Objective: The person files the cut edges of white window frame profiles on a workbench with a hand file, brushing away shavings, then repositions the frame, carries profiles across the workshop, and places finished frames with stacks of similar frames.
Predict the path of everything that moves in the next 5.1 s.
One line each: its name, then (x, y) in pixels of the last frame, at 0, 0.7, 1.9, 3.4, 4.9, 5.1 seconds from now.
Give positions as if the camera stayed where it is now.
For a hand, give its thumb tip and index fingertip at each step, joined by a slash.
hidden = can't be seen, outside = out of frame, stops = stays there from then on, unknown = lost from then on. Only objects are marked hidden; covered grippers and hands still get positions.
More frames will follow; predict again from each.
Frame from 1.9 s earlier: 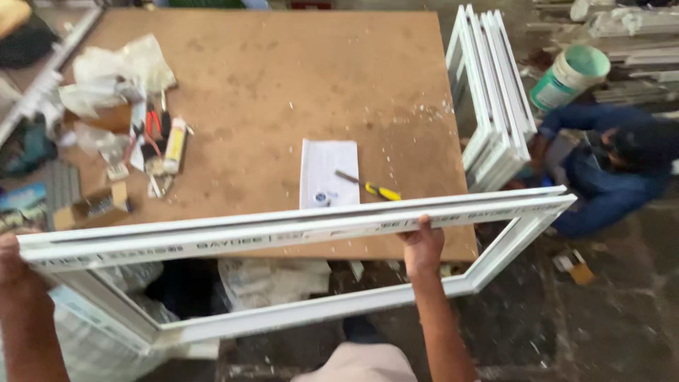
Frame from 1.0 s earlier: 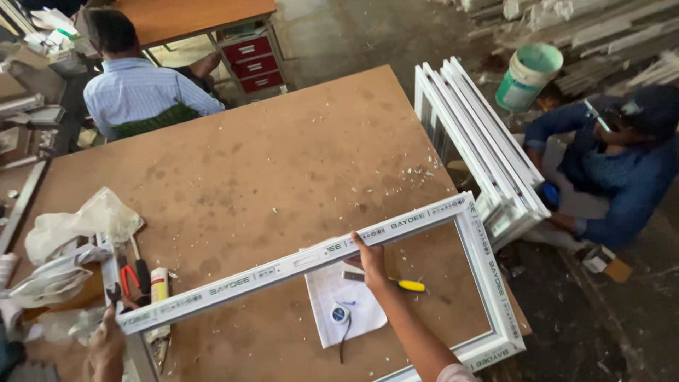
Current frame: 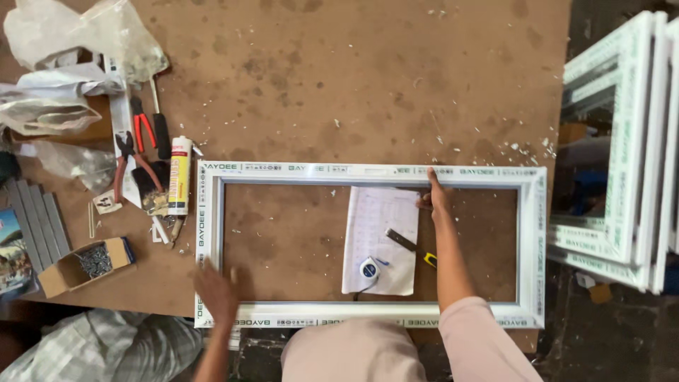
white window frame: (370, 244) (369, 223) (358, 195) stops
blue and white tape measure: (369, 270) (369, 270) (369, 270) (369, 270) (358, 270) (375, 286)
blue ballpoint pen: hidden hidden hidden (396, 329) (395, 258) (395, 258)
left hand: (236, 263)/(201, 252) (251, 281)/(235, 272) (314, 322)/(308, 310) (339, 334)/(327, 300) (332, 311)/(326, 298) (330, 309)/(319, 296)
right hand: (429, 165)/(426, 180) (405, 303)/(417, 286) (355, 293)/(354, 291) (402, 358)/(399, 357) (345, 289)/(342, 267) (395, 284)/(387, 269)

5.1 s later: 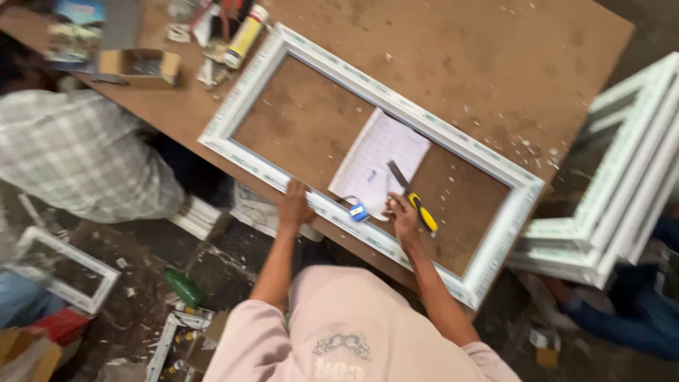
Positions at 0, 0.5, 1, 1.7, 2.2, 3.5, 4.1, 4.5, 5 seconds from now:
white window frame: (371, 164) (371, 164) (371, 164) (351, 151) (365, 159) stops
blue and white tape measure: (358, 211) (326, 234) (322, 227) (321, 242) (388, 263) (499, 321) (464, 296) (466, 293) (477, 297)
left hand: (314, 203)/(311, 186) (315, 215)/(299, 200) (333, 225)/(329, 219) (326, 220)/(330, 225) (400, 267)/(392, 248) (316, 155)/(309, 150) (393, 215)/(379, 223) (377, 198)/(366, 205) (365, 188)/(354, 196)
right hand: (381, 192)/(379, 183) (341, 230)/(332, 205) (398, 265)/(412, 240) (401, 267)/(410, 247) (385, 272)/(393, 251) (486, 312)/(484, 310) (454, 288)/(456, 285) (456, 290)/(459, 287) (465, 291)/(468, 289)

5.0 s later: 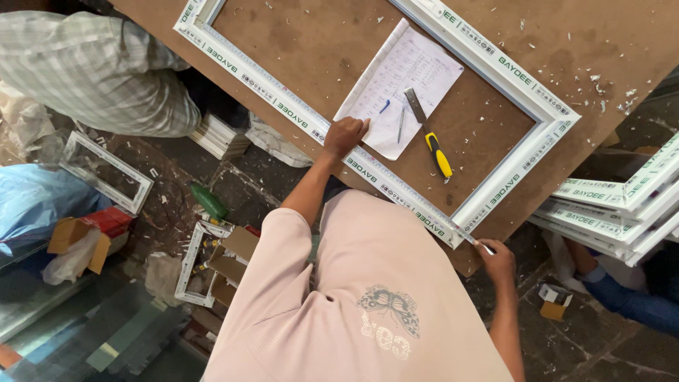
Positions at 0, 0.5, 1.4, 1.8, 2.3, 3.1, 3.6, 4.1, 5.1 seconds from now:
blue and white tape measure: (488, 249) (486, 250) (476, 258) (470, 254) (470, 252) (470, 255) (421, 290) (371, 296) (368, 312)
left hand: (375, 119)/(362, 128) (373, 120)/(360, 130) (362, 128)/(346, 138) (358, 128)/(342, 138) (358, 128)/(341, 138) (368, 131)/(352, 140) (448, 241)/(454, 238) (440, 267)/(444, 262) (452, 263)/(470, 260)
right hand: (475, 242)/(479, 240) (473, 243)/(478, 241) (466, 251)/(470, 251) (462, 246)/(464, 246) (461, 245)/(465, 246) (461, 249)/(464, 249) (419, 281)/(419, 278) (377, 286)/(374, 286) (373, 302)/(370, 302)

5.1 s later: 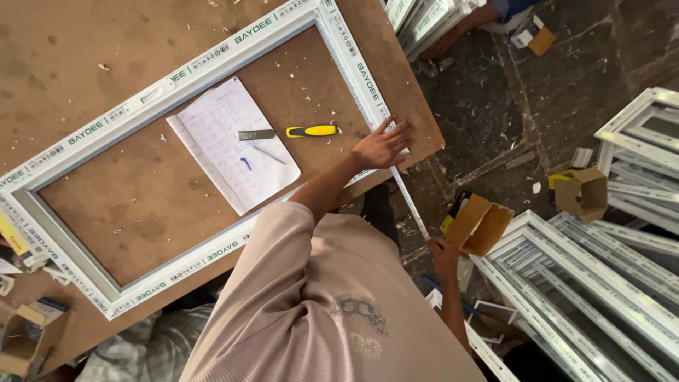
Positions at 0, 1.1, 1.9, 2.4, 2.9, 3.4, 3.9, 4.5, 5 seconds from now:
blue and white tape measure: (434, 245) (431, 232) (415, 202) (419, 203) (414, 197) (413, 196) (412, 192) (397, 147) (361, 110)
white paper notebook: (233, 145) (233, 145) (233, 145) (233, 145) (233, 145) (233, 145) (233, 145) (233, 145) (235, 163)
left hand: (413, 157)/(418, 138) (365, 189)/(367, 169) (366, 189)/(370, 169) (368, 186)/(374, 169) (366, 183)/(372, 165) (365, 186)/(371, 167) (371, 189)/(377, 167) (226, 178)/(212, 184) (237, 181)/(245, 188)
right hand: (427, 236)/(427, 238) (423, 224)/(424, 224) (408, 194)/(411, 196) (414, 194)/(418, 201) (407, 189)/(412, 193) (404, 188)/(409, 192) (408, 183)/(412, 180) (392, 139)/(400, 119) (354, 105)/(354, 91)

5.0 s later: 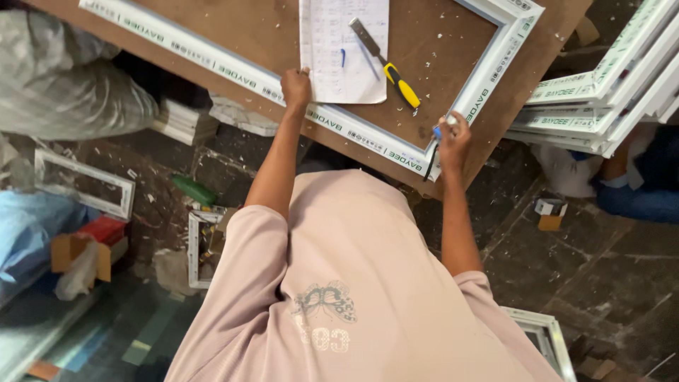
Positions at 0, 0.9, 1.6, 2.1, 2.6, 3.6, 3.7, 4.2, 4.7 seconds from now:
blue and white tape measure: (443, 128) (384, 153) (421, 55) (431, 66) stops
white paper notebook: (344, 45) (343, 32) (314, 20) stops
blue ballpoint pen: (370, 63) (370, 63) (370, 63) (338, 15) (344, 44) (335, 43) (335, 44) (335, 43) (335, 29)
left hand: (310, 57)/(307, 69) (319, 7)/(318, 15) (290, 31)/(284, 33) (297, 64)/(274, 37) (295, 76)/(288, 56) (291, 81)/(289, 60) stops
right hand: (441, 120)/(451, 111) (372, 145)/(388, 136) (403, 49)/(417, 30) (346, 32)/(356, 26) (335, 42)/(336, 42) (328, 48)/(328, 42) (328, 47)/(328, 41) (327, 46)/(328, 41) (341, 35)/(341, 13)

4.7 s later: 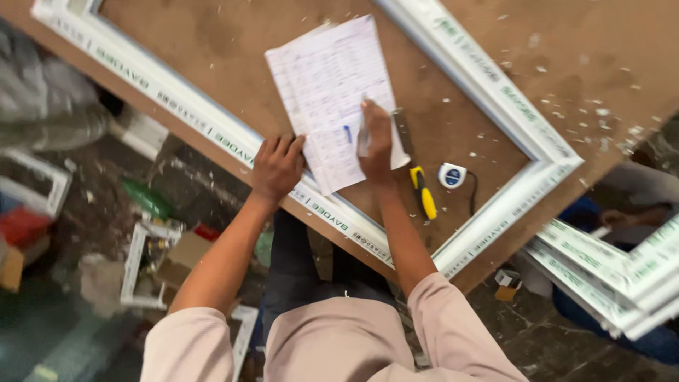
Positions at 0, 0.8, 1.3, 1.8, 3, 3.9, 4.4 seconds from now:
white window frame: (313, 90) (313, 90) (313, 90) (313, 90) (361, 85) stops
blue and white tape measure: (452, 176) (452, 176) (447, 159) stops
white paper notebook: (336, 103) (347, 101) (345, 107) (351, 110) stops
yellow-handled hand file: (415, 168) (415, 168) (415, 168) (415, 215) (359, 144) (279, 138) (298, 162)
blue ballpoint pen: (365, 125) (350, 113) stops
left hand: (298, 154)/(301, 136) (329, 123)/(324, 101) (327, 137)/(326, 122) (234, 154)/(245, 115) (186, 94)/(158, 45) (155, 91)/(119, 45) (177, 106)/(162, 74)
right hand: (367, 124)/(373, 104) (415, 190)/(440, 174) (407, 164)/(433, 150) (408, 225)/(421, 228) (353, 167)/(356, 170) (285, 163)/(300, 158) (299, 187)/(315, 186)

